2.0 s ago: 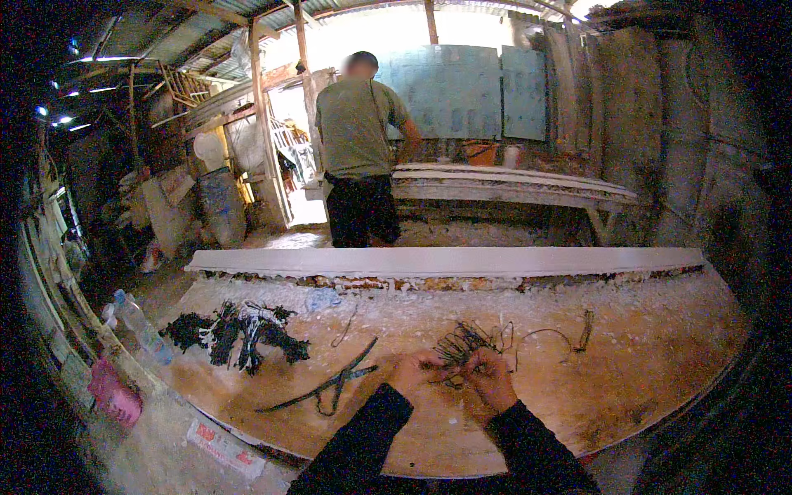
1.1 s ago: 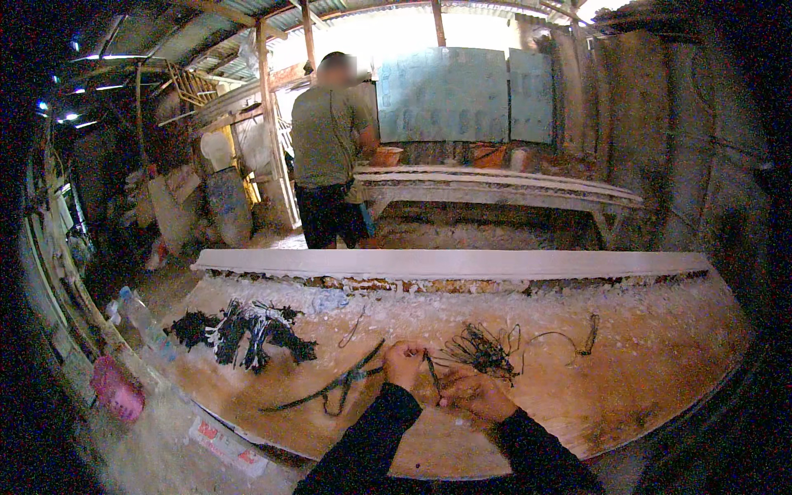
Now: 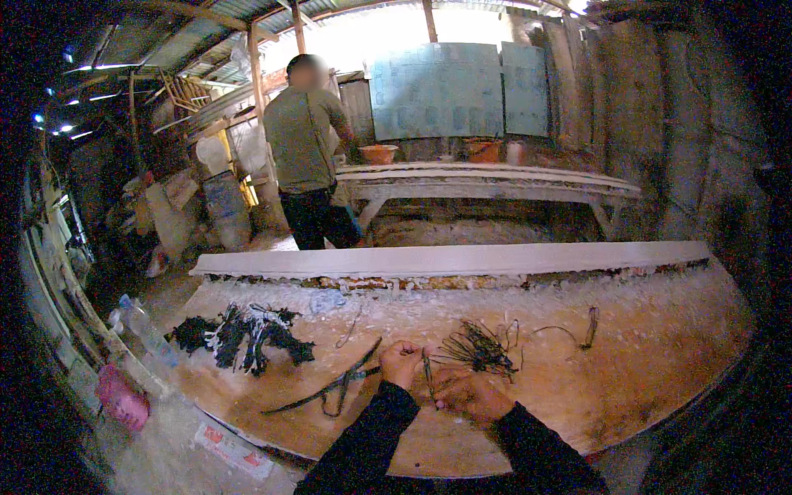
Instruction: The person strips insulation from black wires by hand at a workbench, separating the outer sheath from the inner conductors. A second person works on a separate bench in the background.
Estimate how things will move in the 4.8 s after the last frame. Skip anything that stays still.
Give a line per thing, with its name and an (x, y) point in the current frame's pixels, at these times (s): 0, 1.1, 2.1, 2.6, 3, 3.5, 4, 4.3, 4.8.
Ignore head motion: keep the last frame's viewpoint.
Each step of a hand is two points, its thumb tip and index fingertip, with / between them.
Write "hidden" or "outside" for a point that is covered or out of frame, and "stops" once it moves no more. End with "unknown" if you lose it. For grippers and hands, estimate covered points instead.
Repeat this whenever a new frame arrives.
thin black wire strand: (428, 375) (455, 360) (424, 367) (451, 358) (476, 369) (423, 371) (469, 361) (483, 370) (461, 360)
left hand: (424, 348)/(417, 350) (452, 366)/(451, 361) (418, 343)/(414, 340) (438, 356)/(440, 353) (469, 390)/(472, 386) (417, 343)/(416, 343) (458, 369)/(456, 367) (474, 389)/(477, 388) (443, 355)/(444, 354)
right hand: (439, 411)/(433, 403) (467, 365)/(477, 363) (432, 401)/(428, 394) (467, 360)/(474, 362) (489, 346)/(490, 338) (433, 403)/(430, 392) (480, 354)/(487, 352) (487, 341)/(490, 335) (487, 342)/(490, 343)

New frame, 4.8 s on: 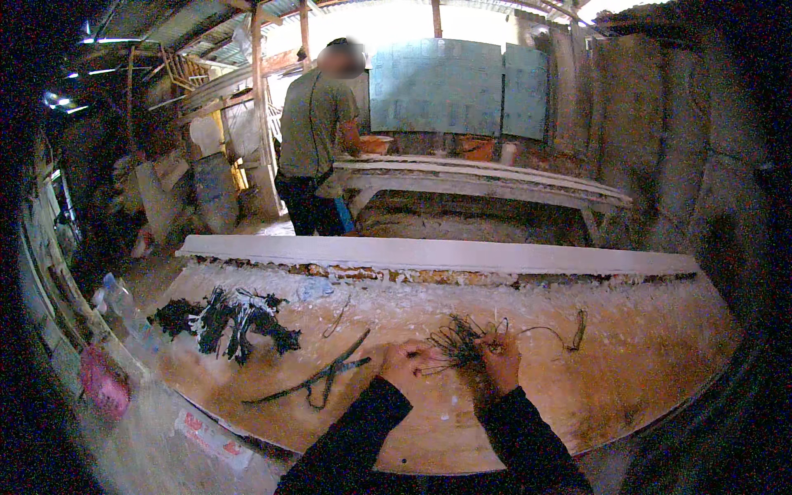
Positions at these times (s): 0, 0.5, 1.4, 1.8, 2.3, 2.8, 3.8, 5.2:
flat black cable sheath strip: (325, 380) (325, 380) (327, 382) (365, 362) (414, 321) (409, 338) (440, 358) (445, 364)
left hand: (433, 353)/(433, 353) (406, 333)/(404, 339) (332, 400)/(325, 387) (355, 387)/(354, 385) (408, 313)/(411, 318) (387, 311)/(389, 311) (447, 355)/(446, 354) (439, 347)/(439, 343)
right hand: (478, 341)/(481, 343) (441, 370)/(452, 372) (483, 346)/(490, 341) (466, 355)/(473, 341) (445, 364)/(444, 354) (436, 381)/(431, 375) (455, 361)/(456, 363) (457, 361)/(457, 364)

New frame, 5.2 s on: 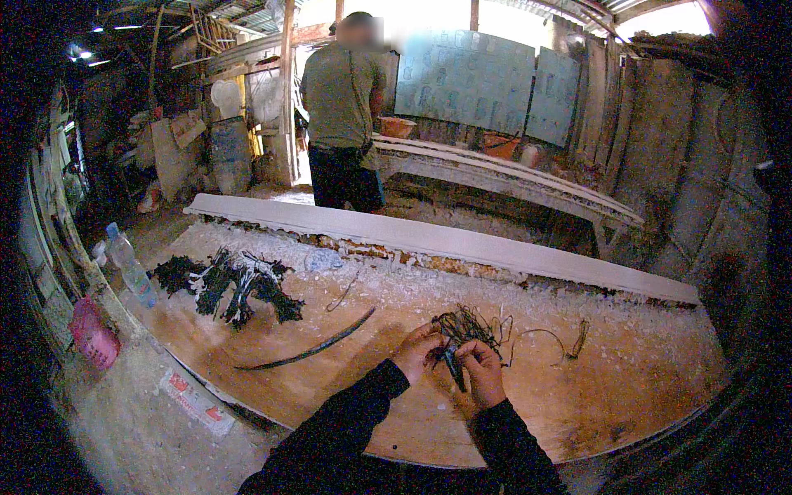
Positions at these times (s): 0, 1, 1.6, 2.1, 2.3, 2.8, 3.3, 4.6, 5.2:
flat black cable sheath strip: (448, 353) (443, 348) (445, 346) (434, 335) (425, 326) (440, 335) (446, 340) (461, 357) (464, 356)
left hand: (444, 335)/(444, 331) (446, 340)/(447, 323) (441, 331)/(442, 326) (410, 303)/(418, 308) (384, 290)/(396, 288) (451, 346)/(447, 349) (444, 335)/(449, 335) (458, 350)/(456, 348) (461, 351)/(459, 350)
right hand: (460, 351)/(461, 355) (451, 354)/(456, 354) (452, 353)/(459, 357) (452, 354)/(457, 359) (447, 359)/(453, 363) (453, 354)/(457, 357) (455, 355)/(460, 358) (471, 347)/(473, 346) (477, 344)/(476, 344)

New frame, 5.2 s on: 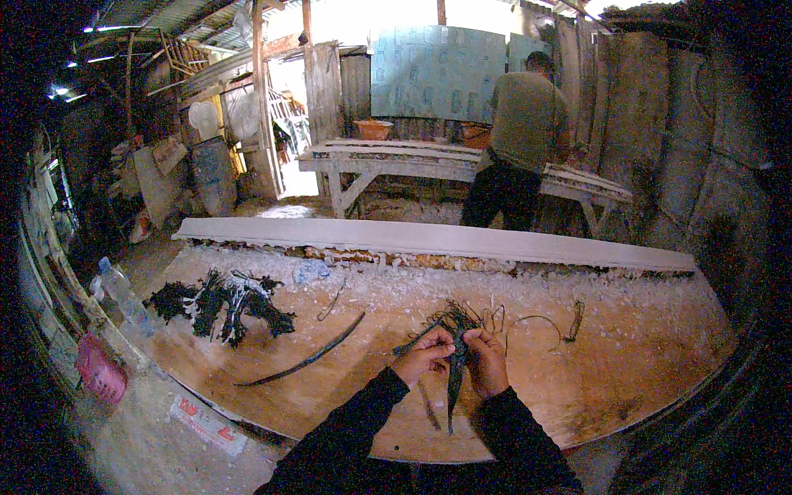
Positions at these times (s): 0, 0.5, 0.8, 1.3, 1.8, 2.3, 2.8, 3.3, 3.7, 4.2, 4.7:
flat black cable sheath strip: (457, 351) (446, 353) (452, 354) (452, 356) (442, 358) (447, 364) (449, 355) (448, 357) (444, 350) stops
left hand: (453, 347)/(451, 345) (444, 341)/(442, 339) (446, 341)/(444, 341) (448, 345)/(444, 345) (444, 341)/(440, 341) (446, 345)/(442, 347) (445, 339)/(441, 344) (441, 333)/(439, 341) (437, 330)/(435, 333) (439, 333)/(440, 336) (437, 329)/(434, 330)
right hand: (468, 338)/(467, 338) (455, 344)/(457, 348) (462, 341)/(464, 344) (464, 339)/(462, 340) (456, 344)/(458, 348) (454, 342)/(458, 345) (461, 340)/(463, 340) (457, 340)/(457, 341) (445, 352)/(456, 357) (456, 341)/(454, 345) (445, 348)/(450, 356)

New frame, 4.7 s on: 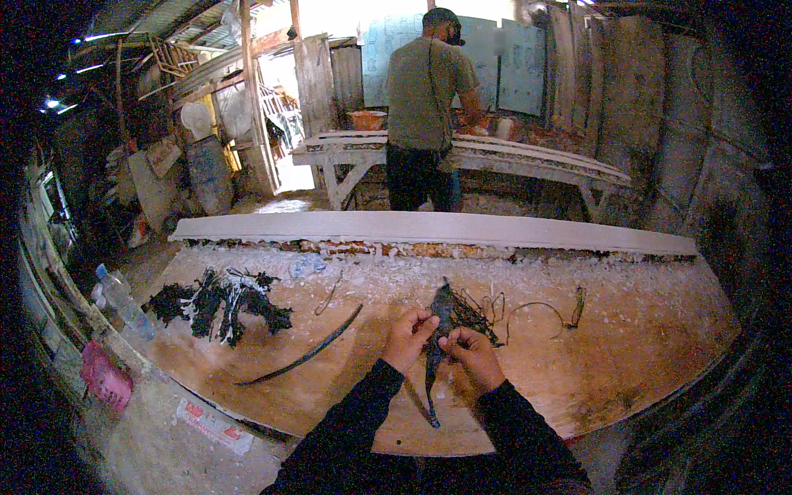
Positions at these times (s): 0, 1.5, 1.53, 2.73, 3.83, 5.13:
left hand: (436, 320)/(433, 321) outside outside (466, 342)/(460, 328) (443, 337)/(437, 333) (448, 337)/(443, 330)
right hand: (444, 339)/(450, 347) (461, 328)/(462, 337) (461, 328)/(462, 337) (456, 332)/(455, 334) (452, 339)/(452, 342) (455, 339)/(456, 337)

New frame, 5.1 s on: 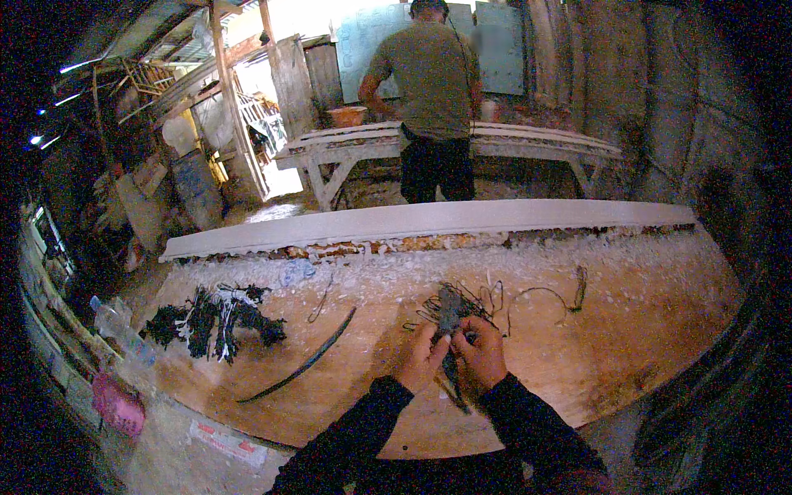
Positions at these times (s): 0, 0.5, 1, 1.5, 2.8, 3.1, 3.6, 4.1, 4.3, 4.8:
flat black cable sheath strip: (448, 334) (438, 333) (440, 324) (288, 317) (433, 334) (442, 334) (443, 333) (443, 336) (443, 338) (409, 332)
left hand: (446, 334)/(441, 327) (441, 329)/(441, 329) (427, 318)/(433, 315) (267, 305)/(272, 303) (435, 337)/(437, 320) (441, 343)/(440, 325) (441, 338)/(436, 335) (442, 339)/(438, 336) (445, 342)/(441, 343) (350, 303)/(365, 300)
right hand: (454, 335)/(455, 333) (452, 330)/(448, 332) (449, 340)/(454, 343) (459, 338)/(463, 338) (443, 337)/(443, 342) (448, 337)/(451, 342) (451, 336)/(453, 339) (449, 343)/(455, 340) (451, 344)/(456, 338) (439, 358)/(447, 354)

